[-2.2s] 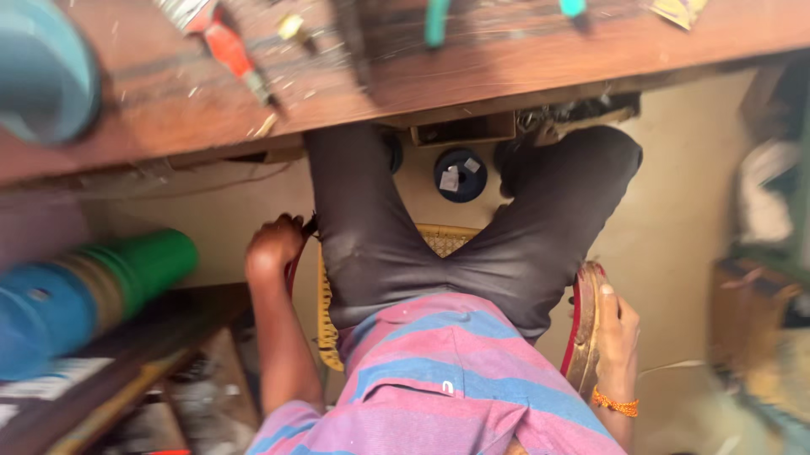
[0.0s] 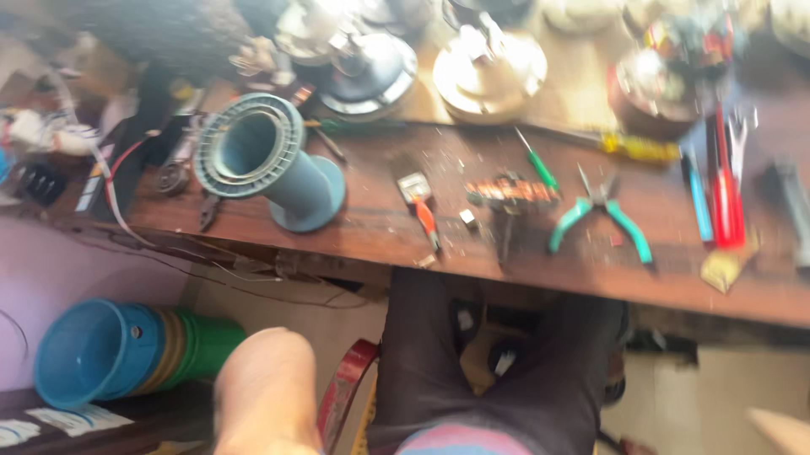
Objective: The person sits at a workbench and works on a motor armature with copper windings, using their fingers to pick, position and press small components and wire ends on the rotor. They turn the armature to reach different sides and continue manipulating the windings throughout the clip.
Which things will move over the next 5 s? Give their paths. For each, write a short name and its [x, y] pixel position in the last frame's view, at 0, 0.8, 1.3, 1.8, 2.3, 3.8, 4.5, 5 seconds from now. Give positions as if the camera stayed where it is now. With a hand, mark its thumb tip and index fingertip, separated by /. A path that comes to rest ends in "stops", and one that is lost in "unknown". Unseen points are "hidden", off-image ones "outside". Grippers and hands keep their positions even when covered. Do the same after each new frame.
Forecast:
copper-wound motor armature with shaft: [511, 195] [511, 195] [513, 202] [519, 204] [512, 205] [523, 202] stops
left hand: outside [436, 235]/[426, 213] [496, 225]/[503, 183] [503, 222]/[507, 194] [506, 236]/[510, 198] [529, 205]/[522, 185] [510, 203]/[521, 197] [510, 196]/[524, 201]
right hand: [700, 394]/[689, 379] [603, 311]/[594, 301] [588, 313]/[576, 302] [591, 308]/[580, 298] [519, 244]/[526, 228] [532, 178]/[536, 172] [518, 235]/[521, 229] [523, 251]/[519, 245]

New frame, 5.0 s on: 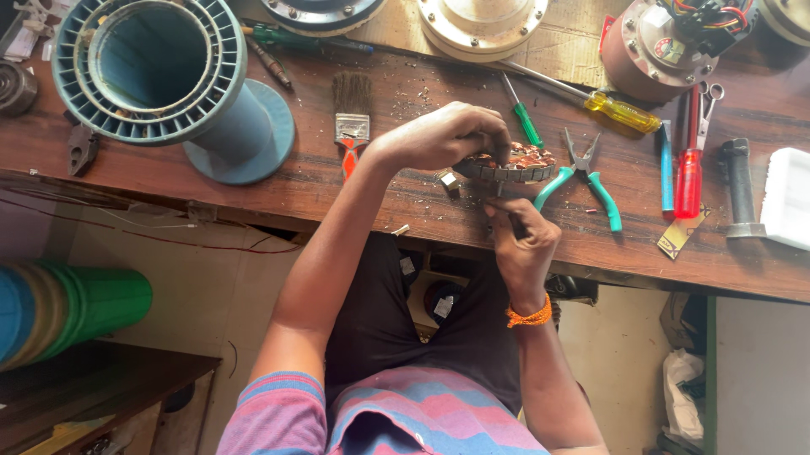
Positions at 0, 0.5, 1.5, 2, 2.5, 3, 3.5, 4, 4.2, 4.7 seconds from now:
left hand: [491, 149]/[505, 156] [483, 186]/[485, 171] [511, 198]/[528, 146] [472, 224]/[475, 210] [470, 186]/[473, 174] [455, 193]/[454, 189] [456, 225]/[465, 222] [457, 231]/[474, 224] [501, 217]/[492, 188] [531, 205]/[520, 167]
right hand: [493, 209]/[491, 202] [560, 198]/[563, 186] [607, 159]/[610, 147] [571, 220]/[572, 200] [589, 208]/[586, 206] [549, 168]/[553, 149] [551, 179]/[548, 169] [553, 174]/[554, 168] [552, 177]/[551, 171] [565, 192]/[538, 173]

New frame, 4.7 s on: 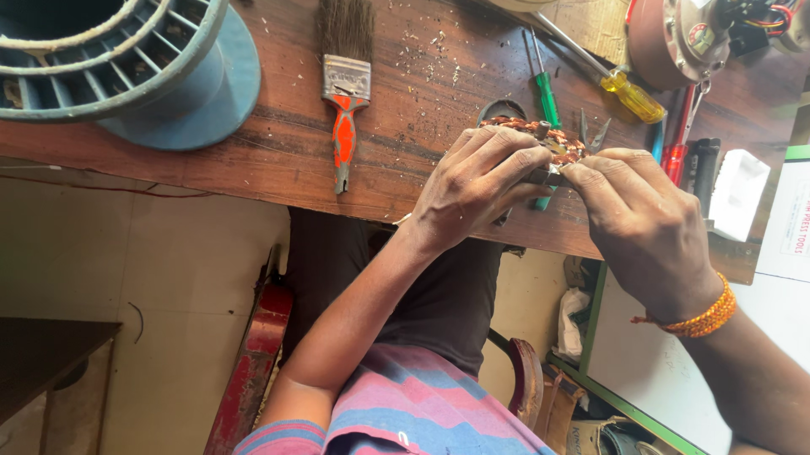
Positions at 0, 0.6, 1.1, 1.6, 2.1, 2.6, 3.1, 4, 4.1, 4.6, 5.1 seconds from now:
copper-wound motor armature with shaft: [532, 149] [532, 151] [531, 147] [533, 147] [526, 143] [511, 136] [503, 134] [521, 136] [521, 136] [526, 139] [532, 141]
left hand: [545, 194]/[546, 153] [545, 195]/[550, 155] [537, 193]/[545, 155] [514, 191]/[546, 157] [514, 182]/[542, 149] [497, 169]/[539, 174] [494, 166]/[528, 169] [536, 161]/[558, 133] [537, 162]/[560, 133] [548, 166]/[568, 135] [555, 164]/[577, 132]
right hand: [592, 190]/[571, 166] [582, 182]/[568, 162] [576, 176]/[574, 163] [545, 190]/[567, 181] [544, 173]/[560, 174] [568, 200]/[572, 198] [560, 200]/[555, 197] [548, 176]/[537, 173] [552, 177]/[540, 174] [565, 178]/[556, 174] [589, 175]/[589, 184]

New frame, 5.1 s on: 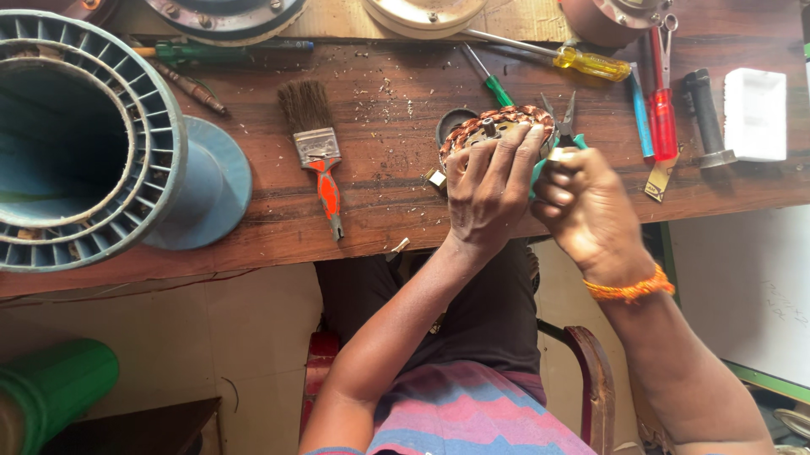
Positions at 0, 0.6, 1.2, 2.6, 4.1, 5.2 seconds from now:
copper-wound motor armature with shaft: [497, 143] [493, 139] [481, 145] [492, 142] [495, 85] [486, 89]
left hand: [528, 156]/[535, 123] [487, 193]/[492, 154] [470, 211]/[462, 210] [486, 156]/[492, 117] [495, 99]/[485, 57] [502, 99]/[496, 57]
right hand: [569, 154]/[572, 162] [566, 226]/[571, 219] [596, 213]/[594, 210] [590, 158]/[602, 157] [525, 90]/[514, 90] [514, 94]/[524, 93]

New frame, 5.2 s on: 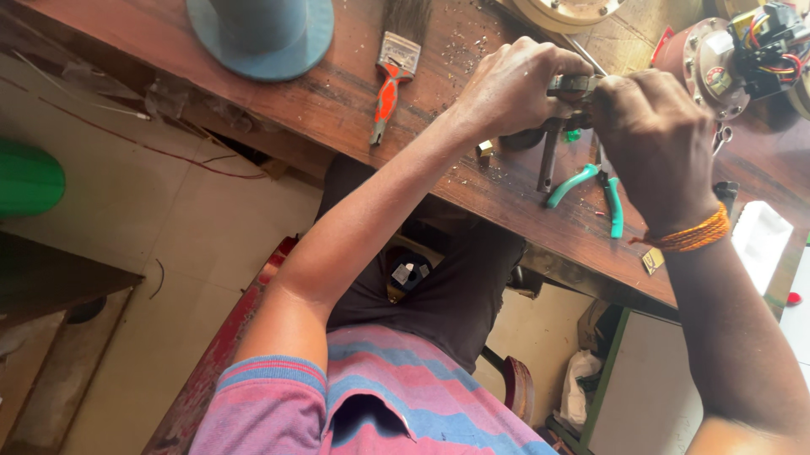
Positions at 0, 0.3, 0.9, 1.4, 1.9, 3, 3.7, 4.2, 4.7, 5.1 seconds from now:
copper-wound motor armature with shaft: [572, 88] [570, 91] [570, 102] [546, 133] [538, 127] [533, 150] [537, 151] [537, 153] [538, 155] [542, 150]
left hand: [575, 111]/[590, 71] [576, 110]/[591, 73] [562, 119]/[580, 76] [529, 146]/[554, 112] [516, 144]/[539, 113] [503, 178]/[543, 144] [515, 174]/[532, 155] [511, 172]/[534, 149] [520, 175]/[538, 145] [551, 146]/[555, 90]
right hand: [597, 99]/[608, 101] [612, 104]/[605, 103] [627, 132]/[622, 114] [573, 191]/[568, 182] [551, 207]/[549, 197] [497, 198]/[489, 181] [499, 209]/[493, 207] [532, 209]/[529, 206] [565, 140]/[569, 137] [554, 115]/[565, 114]

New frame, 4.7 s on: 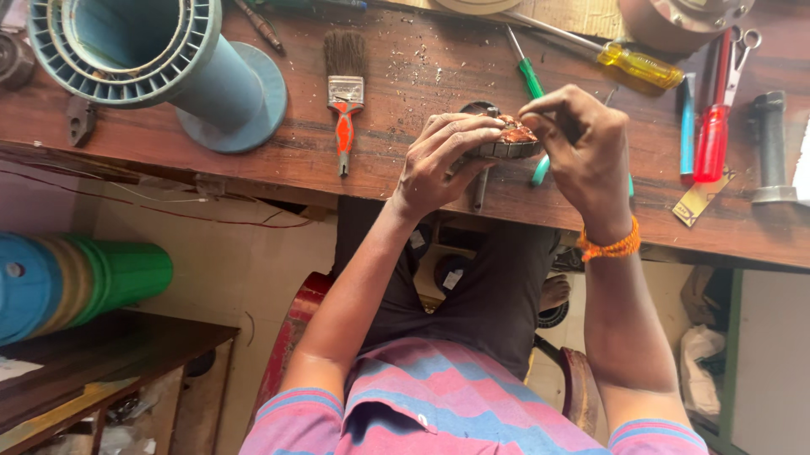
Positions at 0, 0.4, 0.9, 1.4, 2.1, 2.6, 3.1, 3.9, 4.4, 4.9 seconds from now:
left hand: [493, 162]/[494, 130] [502, 127]/[493, 73] [489, 130]/[503, 118] [482, 134]/[497, 127] [508, 162]/[505, 131] [509, 163]/[508, 128] [520, 140]/[504, 106] [493, 129]/[506, 119] [501, 162]/[495, 125] [506, 150]/[493, 109]
right hand: [522, 116]/[526, 111] [506, 95]/[517, 90] [491, 162]/[502, 153] [497, 178]/[499, 178] [548, 163]/[548, 157] [520, 110]/[522, 106] [524, 82]/[530, 79] [487, 174]/[496, 172] [565, 166]/[570, 163] [521, 86]/[523, 82]

